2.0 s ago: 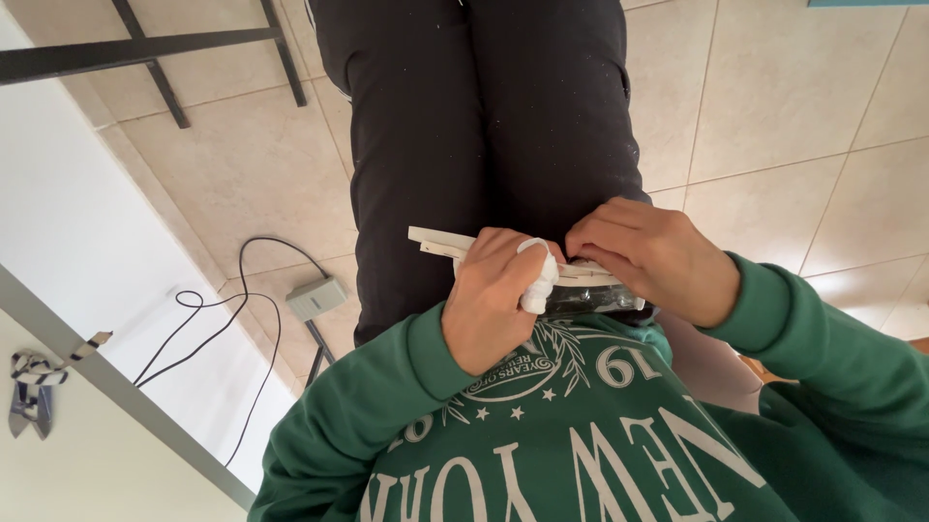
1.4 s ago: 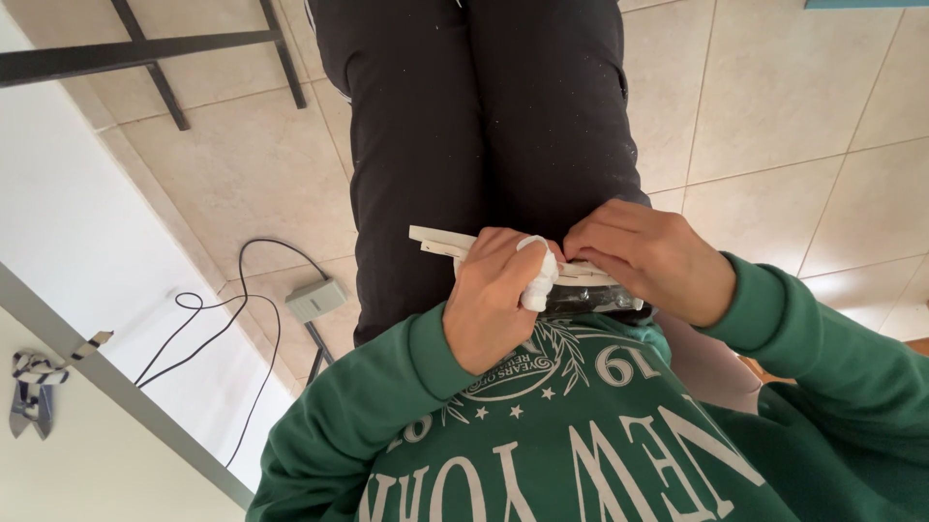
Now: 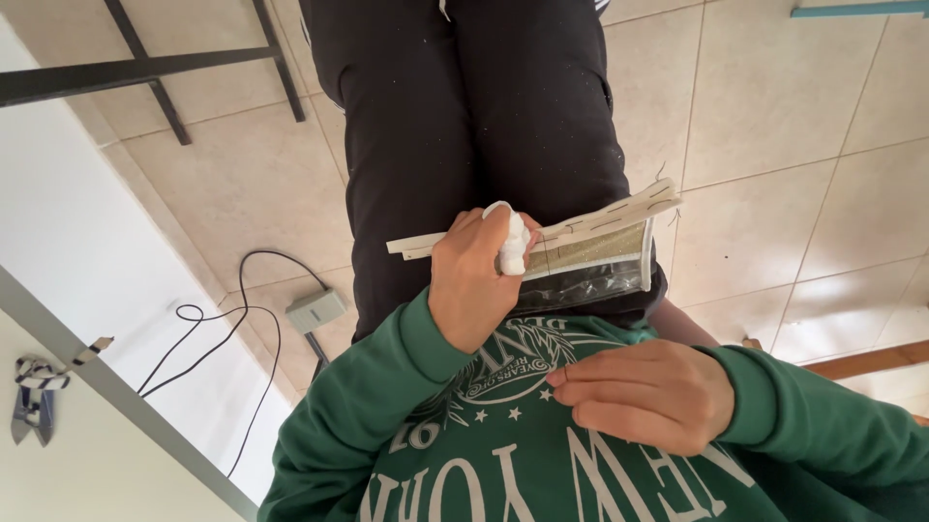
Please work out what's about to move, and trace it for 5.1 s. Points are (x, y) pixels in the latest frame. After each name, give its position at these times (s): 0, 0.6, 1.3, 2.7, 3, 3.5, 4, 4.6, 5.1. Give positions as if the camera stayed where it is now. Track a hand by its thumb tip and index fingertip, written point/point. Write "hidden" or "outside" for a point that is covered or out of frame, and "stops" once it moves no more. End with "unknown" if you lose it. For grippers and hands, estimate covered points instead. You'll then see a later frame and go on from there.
left hand: (516, 236)/(518, 252) (526, 231)/(505, 243) (516, 241)/(510, 245) (528, 239)/(513, 241) (524, 238)/(511, 240) (533, 240)/(518, 247) (535, 269)/(538, 265) (525, 292)/(532, 287) (546, 298)/(528, 311)
right hand: (587, 422)/(574, 403) (567, 233)/(576, 240) (569, 223)/(577, 231) (577, 248)/(565, 254) (574, 236)/(565, 250) (573, 248)/(585, 269) (562, 252)/(563, 261) (561, 268)/(563, 273) (554, 263)/(554, 260)

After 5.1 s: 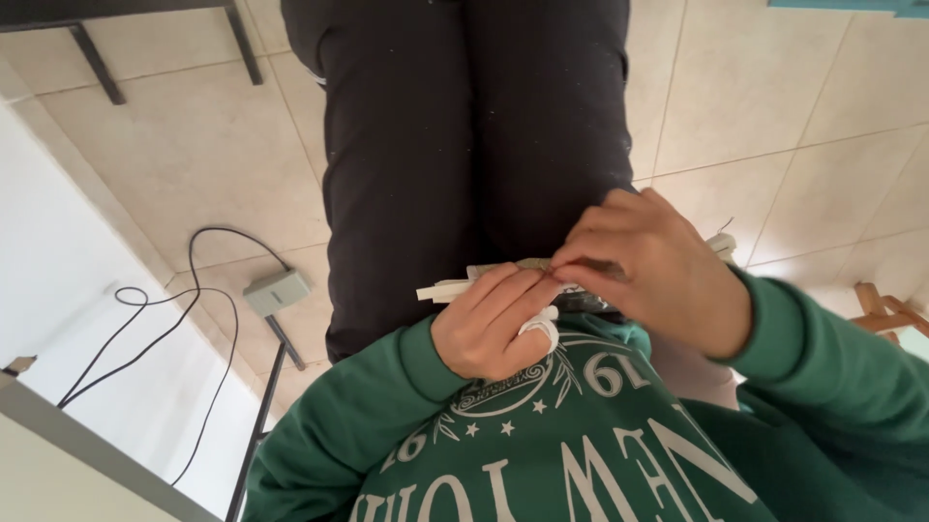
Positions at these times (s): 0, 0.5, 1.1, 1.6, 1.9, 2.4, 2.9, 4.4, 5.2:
beige fabric and clear plastic zipper pouch: (581, 291) (610, 281) (593, 279) (591, 277) (590, 279) (586, 278) (607, 291) (597, 291) (595, 298)
left hand: (554, 321)/(531, 332) (563, 288)/(546, 311) (548, 245)/(548, 261) (536, 246)/(534, 256) (539, 243)/(540, 255) (540, 252)/(531, 255) (557, 291)/(559, 293) (556, 300)/(548, 314) (588, 286)/(545, 301)
right hand: (556, 275)/(555, 271) (663, 153)/(651, 165) (590, 254)/(590, 254) (598, 246)/(603, 246) (598, 249)/(604, 246) (582, 253)/(592, 251) (604, 244)/(595, 250) (605, 268)/(592, 285) (590, 276)/(584, 280)

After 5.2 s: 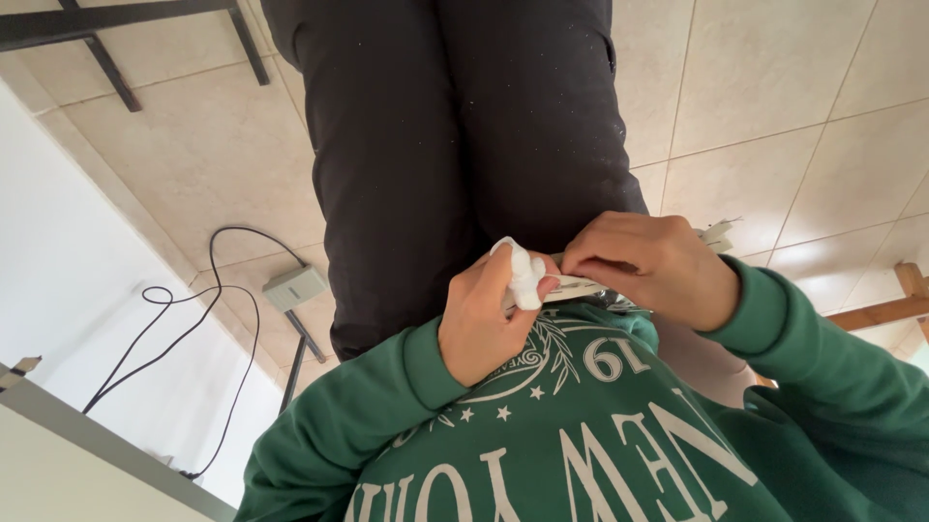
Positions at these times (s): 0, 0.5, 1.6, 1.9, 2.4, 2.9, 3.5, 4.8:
beige fabric and clear plastic zipper pouch: (578, 287) (566, 282) (562, 280) (558, 280) (560, 279) (565, 277) (589, 263) (598, 264)
left hand: (568, 275)/(526, 290) (544, 263)/(514, 267) (539, 260)/(506, 270) (530, 265)/(490, 278) (527, 267)/(487, 283) (527, 269)/(506, 287) (550, 269)/(510, 297) (551, 341)/(547, 354)
right hand: (573, 264)/(567, 269) (544, 286)/(535, 279) (556, 267)/(567, 264) (559, 261)/(567, 261) (559, 257)/(566, 260) (573, 259)/(570, 254) (580, 283)/(578, 285) (572, 308)/(581, 307)

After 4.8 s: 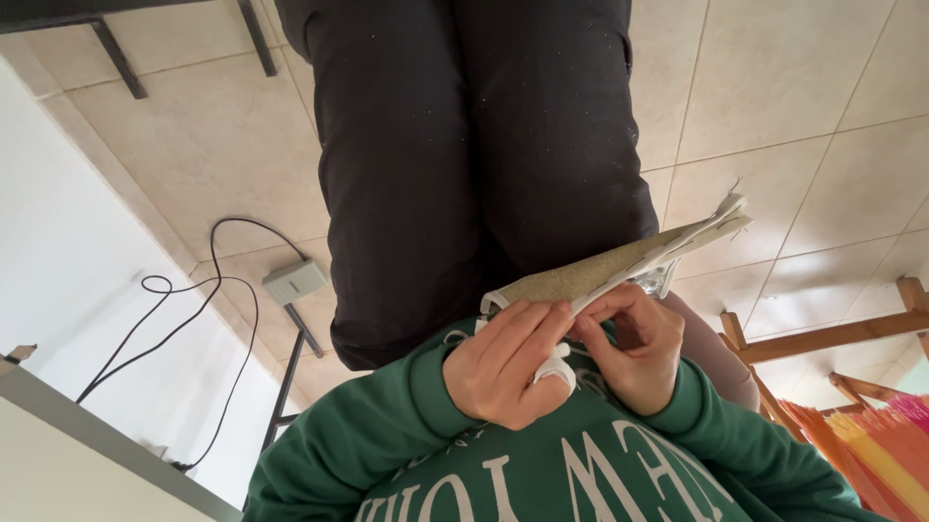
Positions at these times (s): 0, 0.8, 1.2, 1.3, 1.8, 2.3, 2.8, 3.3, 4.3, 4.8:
beige fabric and clear plastic zipper pouch: (602, 271) (609, 273) (607, 281) (603, 281) (599, 285) (567, 287) (571, 282) stops
left hand: (552, 348)/(547, 361) (543, 329)/(569, 305) (557, 309)/(541, 321) (559, 306)/(541, 318) (548, 301)/(529, 323) (530, 267)/(512, 282) (537, 260)/(506, 261) (533, 264)/(495, 266) (521, 260)/(495, 251) (544, 255)/(518, 253)
right hand: (574, 315)/(583, 314) (568, 309)/(580, 302) (572, 289)/(572, 277) (569, 283)/(571, 276) (615, 180)/(604, 188) (566, 270)/(568, 263) (567, 257)/(577, 254) stops

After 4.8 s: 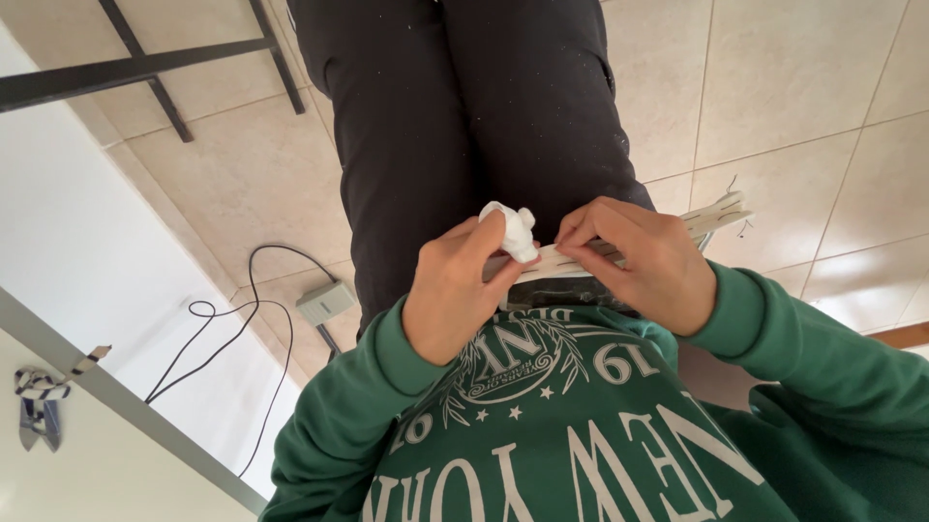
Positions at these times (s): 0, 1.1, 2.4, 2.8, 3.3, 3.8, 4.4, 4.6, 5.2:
beige fabric and clear plastic zipper pouch: (569, 274) (593, 273) (589, 273) (585, 280) stops
left hand: (540, 254)/(515, 253) (515, 266)/(511, 282) (534, 355)/(518, 368) (540, 303)/(529, 322) (551, 289)/(521, 316) (552, 285)/(523, 318) (540, 279)/(535, 302) stops
right hand: (566, 250)/(573, 248) (611, 224)/(596, 225) (584, 291)/(571, 291) (579, 281)/(565, 283) (574, 269)/(565, 279) (571, 268)/(564, 278) (571, 267)/(566, 277) stops

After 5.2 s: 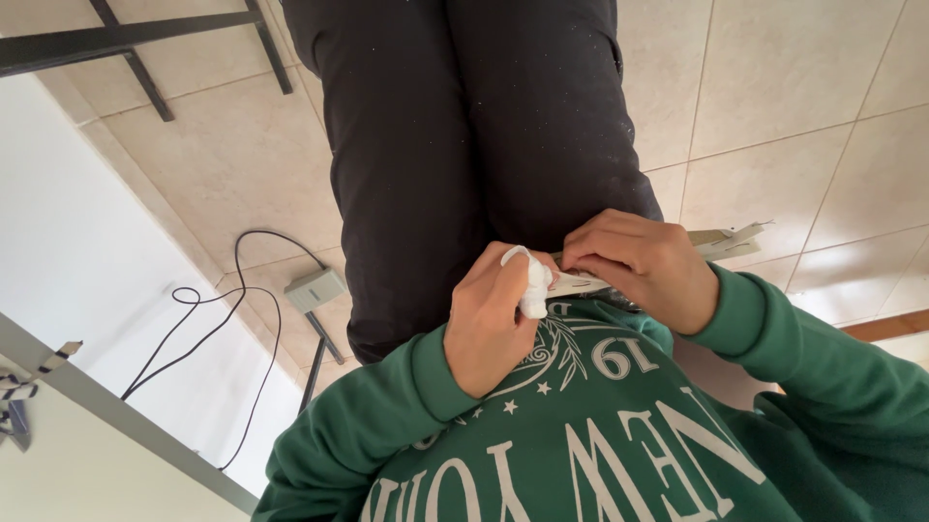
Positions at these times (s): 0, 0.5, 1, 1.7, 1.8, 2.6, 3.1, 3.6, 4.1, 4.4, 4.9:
beige fabric and clear plastic zipper pouch: (586, 281) (607, 271) (592, 259) (591, 256) (592, 256) (586, 271) (589, 273) (616, 266) (609, 271) (608, 267) (607, 260)
left hand: (537, 272)/(535, 297) (550, 277)/(535, 297) (541, 331)/(553, 313) (538, 327)/(538, 333) (534, 316)/(551, 311) (548, 262)/(531, 283) (557, 268)/(530, 295) (538, 267)/(520, 290) (545, 262)/(523, 286) (546, 263)/(527, 285) (547, 255)/(536, 267)
right hand: (574, 255)/(568, 266) (604, 230)/(607, 234) (582, 257)/(568, 268) (585, 262)/(567, 272) (583, 259)/(566, 268) (567, 250)/(563, 253) (563, 243)/(566, 248) (637, 206)/(625, 170) (627, 251)/(621, 207) (627, 272)/(634, 232) (609, 268)/(606, 250)

